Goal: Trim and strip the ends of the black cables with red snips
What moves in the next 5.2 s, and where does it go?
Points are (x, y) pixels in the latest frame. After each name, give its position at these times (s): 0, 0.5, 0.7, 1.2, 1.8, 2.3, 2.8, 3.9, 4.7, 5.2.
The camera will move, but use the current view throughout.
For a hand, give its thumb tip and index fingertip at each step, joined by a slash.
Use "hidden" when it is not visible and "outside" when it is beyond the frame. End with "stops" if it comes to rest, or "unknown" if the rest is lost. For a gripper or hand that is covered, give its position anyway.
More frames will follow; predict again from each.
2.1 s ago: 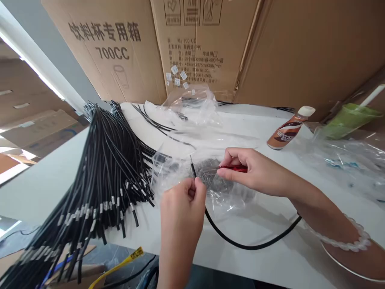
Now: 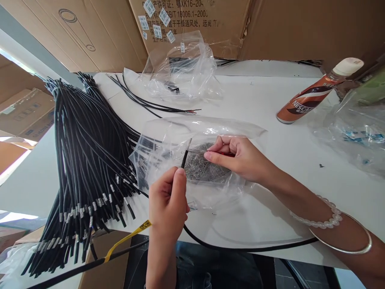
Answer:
black cable with stripped end: (184, 161) (184, 159) (186, 159) (189, 159) (188, 162) (191, 163) (193, 164) (191, 165) (181, 171) (102, 169)
red snips: (214, 153) (214, 153) (214, 152) (215, 153) (217, 154) (217, 155) (218, 155) (219, 154) (224, 144) (230, 140)
left hand: (180, 171)/(182, 198) (182, 169)/(184, 195) (184, 169)/(184, 194) (188, 169)/(182, 195) (187, 173)/(182, 199) (189, 174)/(182, 201) (194, 173)/(185, 196) (191, 174)/(186, 192) (185, 180)/(186, 199) (101, 185)/(92, 245)
right hand: (199, 162)/(211, 159) (199, 159)/(211, 159) (201, 157)/(214, 159) (202, 158)/(214, 158) (203, 161)/(216, 159) (202, 160)/(217, 159) (204, 161)/(218, 160) (209, 159)/(219, 160) (214, 152)/(225, 150) (217, 146)/(229, 147)

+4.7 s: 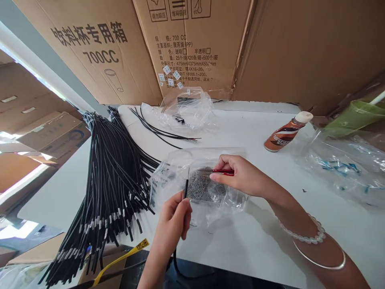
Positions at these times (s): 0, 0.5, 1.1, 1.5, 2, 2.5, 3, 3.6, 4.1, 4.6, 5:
black cable with stripped end: (186, 190) (144, 187) (157, 207) (191, 192) (184, 185) (184, 183) (186, 183) (191, 185) (196, 184) stops
red snips: (218, 171) (222, 168) (223, 175) (223, 174) (213, 178) (207, 177) (208, 177) (208, 177) (218, 170) (214, 177) (215, 178)
left hand: (189, 198)/(188, 214) (143, 197)/(137, 233) (163, 221)/(158, 257) (194, 196)/(196, 220) (187, 184)/(181, 205) (184, 185)/(176, 206) (187, 184)/(183, 209) (192, 186)/(188, 210) (199, 187)/(197, 209) (194, 185)/(193, 206) (197, 187)/(195, 207)
right hand: (210, 177)/(219, 176) (212, 173)/(222, 174) (213, 180)/(223, 180) (214, 178)/(224, 177) (203, 183)/(203, 182) (197, 182)/(194, 177) (199, 180)/(196, 175) (199, 180)/(193, 173) (210, 173)/(206, 167) (206, 180)/(202, 176) (207, 180)/(203, 177)

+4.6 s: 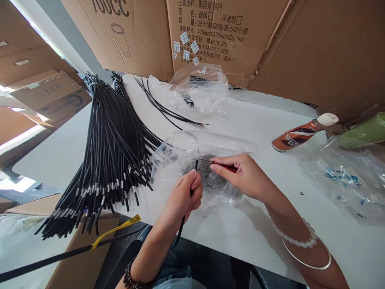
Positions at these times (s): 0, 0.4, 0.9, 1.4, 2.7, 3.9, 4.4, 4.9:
left hand: (197, 169)/(194, 188) (199, 171)/(195, 190) (199, 170)/(194, 190) (194, 170)/(187, 191) (193, 168)/(189, 189) (189, 167)/(185, 187) (190, 168)/(184, 187) (194, 173)/(189, 191)

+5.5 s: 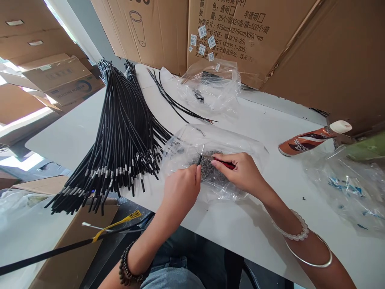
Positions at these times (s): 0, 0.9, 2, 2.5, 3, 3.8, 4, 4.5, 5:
black cable with stripped end: (199, 161) (197, 162) (199, 160) (197, 157) (189, 157) (189, 159) (192, 159) (194, 158) (196, 158)
left hand: (198, 169)/(194, 183) (194, 168)/(189, 179) (190, 173)/(187, 176) (190, 169)/(186, 173) (188, 162)/(192, 174) (187, 158)/(199, 175) (192, 160)/(198, 178) (194, 159)/(199, 178) (195, 161)/(203, 181)

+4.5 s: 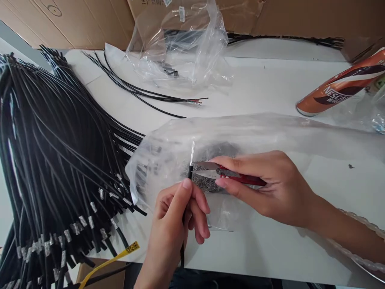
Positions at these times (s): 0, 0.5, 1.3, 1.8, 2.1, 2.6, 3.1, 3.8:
black cable with stripped end: (190, 173) (193, 173) (199, 176) (197, 177) (199, 178) (200, 179) (201, 192) (202, 194)
red snips: (230, 173) (229, 174) (234, 174) (237, 171) (235, 174) (237, 173) (241, 185) (240, 184)
left hand: (190, 175)/(210, 210) (193, 177)/(219, 217) (199, 182)/(216, 215) (198, 186)/(196, 218) (201, 187)/(198, 219) (199, 191)/(189, 225) (198, 209)/(195, 241) (197, 211)/(196, 242)
right hand: (217, 178)/(209, 172) (216, 176)/(210, 176) (221, 175)/(216, 184) (223, 174)/(214, 169) (220, 178)/(211, 171) (224, 174)/(216, 176) (231, 187)/(225, 196) (227, 190)/(215, 179)

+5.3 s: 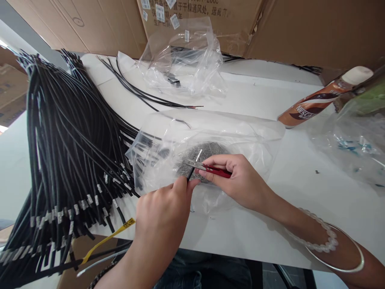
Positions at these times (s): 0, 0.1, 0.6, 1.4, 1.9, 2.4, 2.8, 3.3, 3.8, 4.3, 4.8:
black cable with stripped end: (191, 174) (190, 173) (175, 180) (179, 189) (170, 175) (173, 173) (177, 173) (180, 172) (183, 175) stops
red snips: (211, 169) (210, 169) (226, 161) (221, 164) (222, 166) (207, 178) (206, 175) (210, 172) (214, 168) stops
left hand: (191, 180)/(183, 199) (190, 179)/(181, 196) (171, 187)/(187, 213) (183, 189)/(174, 197) (167, 181)/(172, 199) (168, 174)/(175, 196) (177, 171)/(180, 200) (179, 169)/(182, 195) (180, 173)/(181, 200) (185, 172)/(185, 201) (182, 173)/(182, 199)
right hand: (197, 174)/(198, 178) (199, 173)/(198, 177) (209, 166)/(209, 171) (205, 167)/(209, 178) (206, 172)/(211, 182) (195, 189)/(202, 180) (195, 183)/(197, 177) (198, 179)/(203, 175) (212, 171)/(209, 161) (217, 155)/(208, 157) (219, 156)/(209, 160)

